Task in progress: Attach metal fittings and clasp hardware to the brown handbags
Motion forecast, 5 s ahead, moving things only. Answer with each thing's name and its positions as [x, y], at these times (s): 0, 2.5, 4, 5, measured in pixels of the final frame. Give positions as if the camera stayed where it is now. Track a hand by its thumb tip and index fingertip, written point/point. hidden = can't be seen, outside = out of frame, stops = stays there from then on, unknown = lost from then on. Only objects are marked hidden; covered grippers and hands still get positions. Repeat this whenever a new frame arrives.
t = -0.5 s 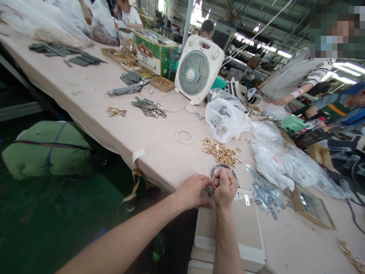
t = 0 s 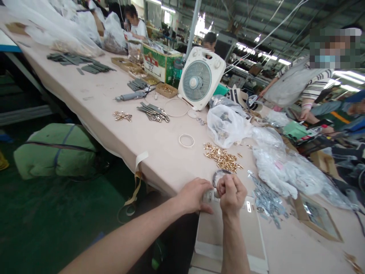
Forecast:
screwdriver with cloth-wrapped handle: [220, 186] hidden [310, 254] [310, 254]
left hand: [215, 214]/[215, 192] [171, 174]/[167, 181] [233, 225]/[235, 227] [229, 213]/[226, 219]
right hand: [229, 176]/[226, 189] [224, 224]/[221, 217] [237, 228]/[233, 227] [244, 230]/[241, 231]

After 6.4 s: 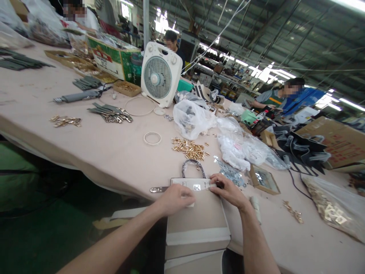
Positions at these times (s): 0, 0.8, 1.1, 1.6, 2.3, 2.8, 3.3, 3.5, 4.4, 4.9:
small white tape roll: [191, 203] [189, 205] [187, 204] [189, 206] [186, 208] [183, 201] [187, 211] [186, 211] [188, 199] [192, 198]
left hand: [193, 200]/[194, 205] [192, 210]/[196, 183] [191, 209]/[197, 194] [193, 209]/[189, 213] [190, 206]/[188, 212] [188, 199]/[184, 205] [189, 212]/[187, 215] [189, 211]/[187, 215] [189, 199]/[190, 206] [195, 201]/[198, 195]
right hand: [211, 188]/[211, 185] [202, 199]/[200, 194] [192, 204]/[190, 204] [193, 208]/[193, 206] [192, 205]/[191, 207] [207, 200]/[205, 201] [198, 186]/[196, 189] [198, 185]/[196, 188] [195, 183]/[194, 178] [212, 179]/[214, 174]

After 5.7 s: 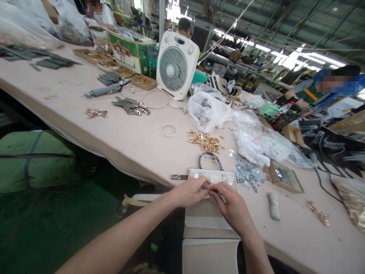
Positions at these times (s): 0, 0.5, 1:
left hand: [210, 193]/[213, 188] [208, 192]/[207, 196] [206, 211]/[206, 214]
right hand: [213, 193]/[210, 194] [226, 194]/[225, 194] [199, 176]/[198, 179]

